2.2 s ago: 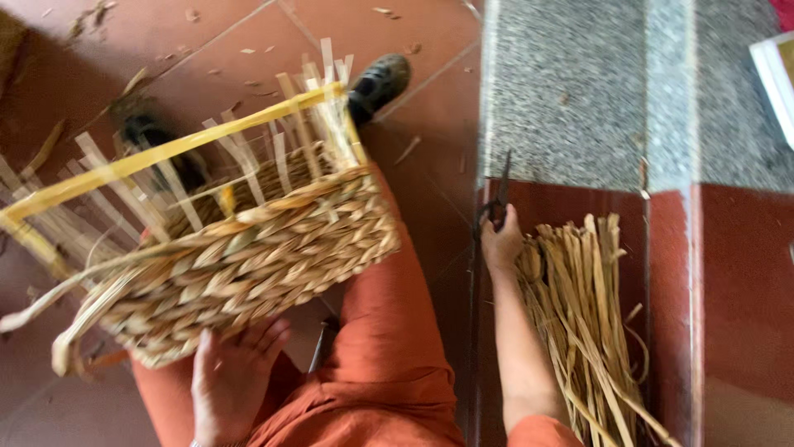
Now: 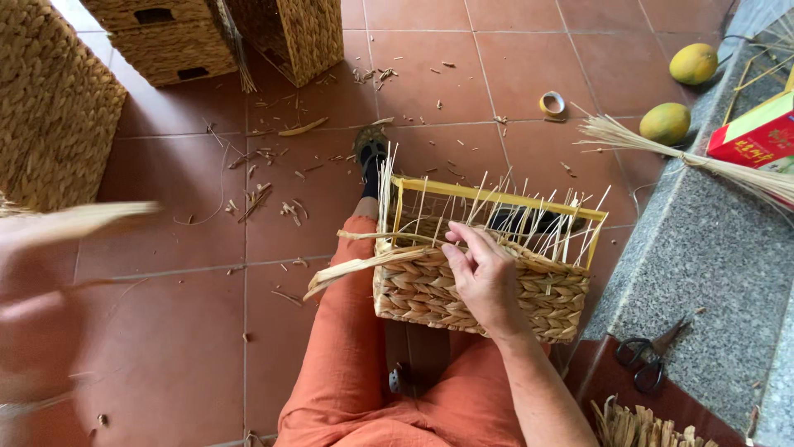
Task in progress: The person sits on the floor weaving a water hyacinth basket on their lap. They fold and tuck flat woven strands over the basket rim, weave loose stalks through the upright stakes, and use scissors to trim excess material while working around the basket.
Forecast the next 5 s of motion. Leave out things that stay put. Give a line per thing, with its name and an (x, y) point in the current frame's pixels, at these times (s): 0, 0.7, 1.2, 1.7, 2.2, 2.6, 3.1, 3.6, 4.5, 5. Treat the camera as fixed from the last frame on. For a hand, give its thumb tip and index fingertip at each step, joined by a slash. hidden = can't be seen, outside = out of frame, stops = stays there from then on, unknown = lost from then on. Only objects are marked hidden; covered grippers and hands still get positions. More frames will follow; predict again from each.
flat water hyacinth strand: (354, 267) (317, 247) (415, 265) (394, 295) (294, 330) (316, 208) (335, 220) (367, 329) (367, 327) (266, 317)
flat water hyacinth strand: (378, 236) (327, 270) (320, 257) (339, 261) (340, 265) (289, 287) (292, 299) (333, 195) (356, 250) (344, 258)
left hand: (135, 226)/(123, 201) (427, 266)/(427, 258) (403, 282)/(409, 260) (368, 318)/(376, 289) (359, 341)/(378, 298) (374, 266)/(385, 243) (425, 247)/(421, 239) (399, 267)/(397, 227) (353, 292)/(346, 271) (338, 304)/(351, 279)
right hand: (447, 246)/(448, 229) (444, 280)/(450, 276) (444, 254)/(449, 244) (433, 253)/(430, 245) (430, 257)/(421, 251) (417, 266)/(418, 255) (435, 261)/(434, 253) (424, 260)/(418, 251) (460, 271)/(470, 262) (386, 279)/(383, 253)

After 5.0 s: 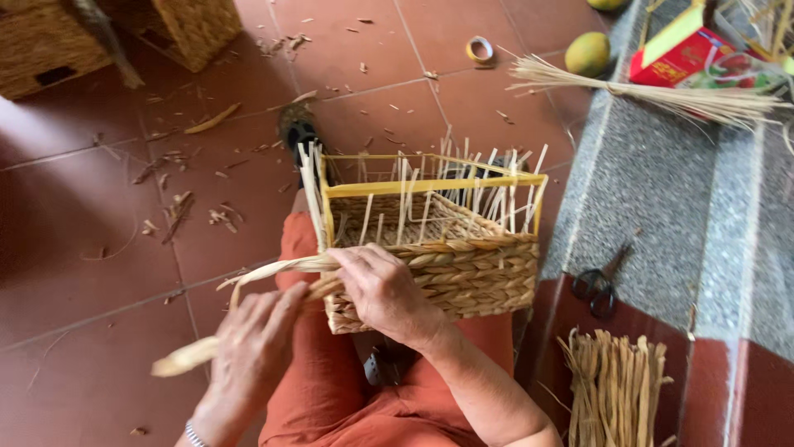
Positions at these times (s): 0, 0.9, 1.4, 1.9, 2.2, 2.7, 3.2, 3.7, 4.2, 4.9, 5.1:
woven basket with yellow frame: (432, 248) (437, 244) (444, 240) (443, 245) (444, 240) (446, 240) (452, 237) (444, 239) (449, 241) (398, 202) (375, 206)
flat water hyacinth strand: (217, 345) (310, 205) (248, 161) (246, 175) (311, 163) (330, 204) (264, 226) (265, 269) (341, 236) (310, 133) (338, 129)
flat water hyacinth strand: (288, 266) (333, 264) (313, 287) (323, 292) (323, 284) (287, 310) (287, 310) (307, 283) (189, 351) (302, 269) (295, 261)
left hand: (296, 310)/(304, 282) (331, 242)/(340, 232) (342, 231)/(358, 219) (324, 238)/(330, 222) (321, 236)/(331, 235) (292, 240)/(299, 237) (190, 259)/(203, 256) (320, 279)/(320, 269) (322, 229)/(320, 224) (228, 266)/(223, 253) (243, 243)/(196, 231)
right hand: (339, 274)/(331, 250) (352, 235)/(357, 225) (335, 250)/(355, 246) (353, 215)/(377, 152) (357, 185)/(360, 175) (547, 220)/(556, 214) (532, 238)/(549, 227) (380, 240)/(374, 231) (362, 240)/(371, 232) (441, 158)/(466, 155) (496, 148)/(530, 148)

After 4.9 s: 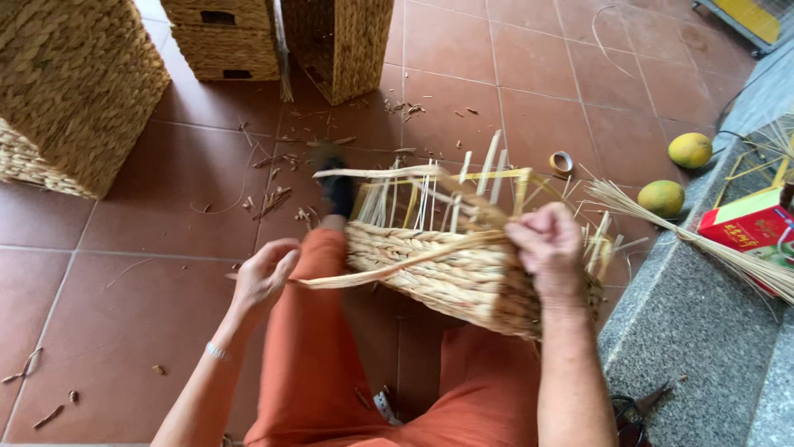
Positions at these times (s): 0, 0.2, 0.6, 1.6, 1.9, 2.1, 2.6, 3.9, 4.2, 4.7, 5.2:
woven basket with yellow frame: (465, 255) (440, 253) (413, 270) (390, 278) (386, 276) (376, 275) (379, 277) stops
flat water hyacinth strand: (416, 174) (436, 180) (422, 238) (409, 272) (408, 273) (410, 271) (404, 274) (378, 284) (366, 267) (462, 306) (407, 365)
flat water hyacinth strand: (385, 271) (374, 265) (365, 298) (365, 295) (350, 293) (346, 294) (351, 296) (374, 323) (369, 275) (420, 239) (405, 236)
left hand: (296, 256)/(294, 246) (312, 244)/(279, 220) (306, 264)/(287, 242) (444, 327)/(451, 319) (463, 317)/(481, 306) (466, 309)/(466, 304) (475, 301)/(476, 300) (420, 358)/(435, 338) (401, 298)/(424, 292) (464, 300)/(467, 289) (466, 324)/(471, 321)
right hand: (515, 232)/(540, 236) (567, 240)/(599, 250) (533, 286)/(540, 278) (498, 314)/(503, 300) (488, 308)/(494, 302) (492, 310)/(494, 303) (492, 312)/(492, 303) (487, 305)/(483, 298) (482, 327)/(483, 311) (487, 319)/(489, 307) (478, 311)/(484, 299)

